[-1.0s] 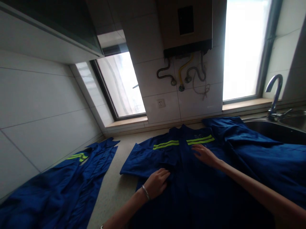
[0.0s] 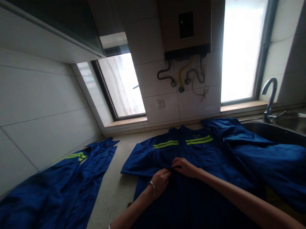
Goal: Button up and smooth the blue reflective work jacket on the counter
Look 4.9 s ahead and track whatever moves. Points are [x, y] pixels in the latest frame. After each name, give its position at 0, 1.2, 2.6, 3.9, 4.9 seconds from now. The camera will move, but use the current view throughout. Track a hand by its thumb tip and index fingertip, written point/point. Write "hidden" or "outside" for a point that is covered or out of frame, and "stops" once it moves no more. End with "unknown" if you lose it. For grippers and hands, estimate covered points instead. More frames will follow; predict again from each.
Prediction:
left hand: [167, 179]/[175, 175] [168, 180]/[172, 168] [173, 164]/[176, 160] [172, 164]/[176, 163] [175, 166]/[175, 166]
right hand: [175, 168]/[170, 169] [176, 173]/[174, 174] [178, 163]/[175, 160] [182, 155]/[180, 156] [182, 165]/[178, 160]

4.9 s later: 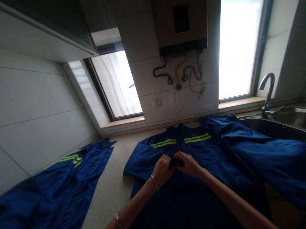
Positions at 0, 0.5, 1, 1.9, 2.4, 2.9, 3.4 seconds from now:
left hand: [172, 165]/[172, 166] [173, 169]/[174, 168] [171, 171]/[173, 171] [170, 169]/[171, 168] [171, 170]/[170, 169] [169, 168]/[170, 166] [171, 173]/[170, 171]
right hand: [179, 165]/[175, 159] [179, 167]/[177, 164] [179, 169]/[177, 168] [177, 167]/[172, 159] [176, 168]/[174, 167] [176, 166]/[173, 165] [176, 171]/[174, 169]

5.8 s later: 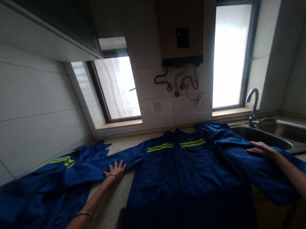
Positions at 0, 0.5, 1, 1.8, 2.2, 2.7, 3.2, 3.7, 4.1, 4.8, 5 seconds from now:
blue work jacket with reflective stripes: hidden [177, 175] [179, 177] [179, 179] [179, 179] [181, 182] stops
left hand: [129, 172]/[125, 163] [129, 168]/[124, 163] [123, 166]/[120, 155] [143, 169]/[149, 163] unknown

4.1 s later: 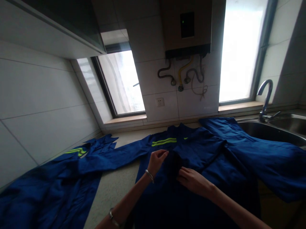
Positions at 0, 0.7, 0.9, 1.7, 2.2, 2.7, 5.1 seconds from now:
blue work jacket with reflective stripes: [184, 176] [184, 175] [184, 175] [184, 175] [184, 176] [184, 175] [182, 162]
left hand: [169, 151]/[169, 152] [178, 161]/[180, 161] [180, 163]/[182, 164] [186, 170]/[190, 170] [187, 175]/[192, 175] [183, 182]/[189, 185] [174, 137]/[173, 132]
right hand: [179, 181]/[176, 180] [193, 180]/[179, 176] [194, 178]/[182, 176] [201, 179]/[189, 176] [199, 178]/[189, 168] [195, 180]/[187, 177] unknown

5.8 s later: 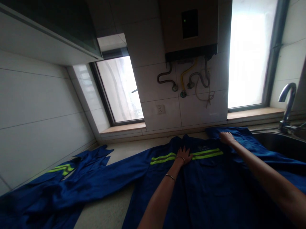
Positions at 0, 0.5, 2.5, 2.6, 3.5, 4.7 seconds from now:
left hand: [193, 155]/[189, 149] [181, 150]/[181, 145] unknown
right hand: [221, 138]/[220, 139] [196, 139]/[196, 139] [216, 143]/[221, 140] [208, 141]/[210, 137] [195, 143]/[194, 141] [198, 152]/[197, 152]

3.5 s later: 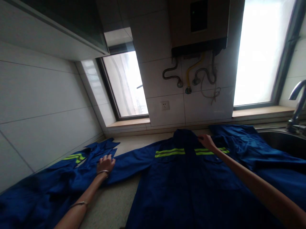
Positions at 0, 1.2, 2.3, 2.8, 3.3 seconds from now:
left hand: [115, 159]/[113, 155] [176, 144]/[176, 139] [174, 140]/[176, 144] [173, 141]/[174, 143] [172, 139]/[173, 140]
right hand: [199, 139]/[197, 137] [201, 147]/[200, 147] [206, 143]/[205, 144] [206, 145]/[205, 144] [200, 150]/[206, 154]

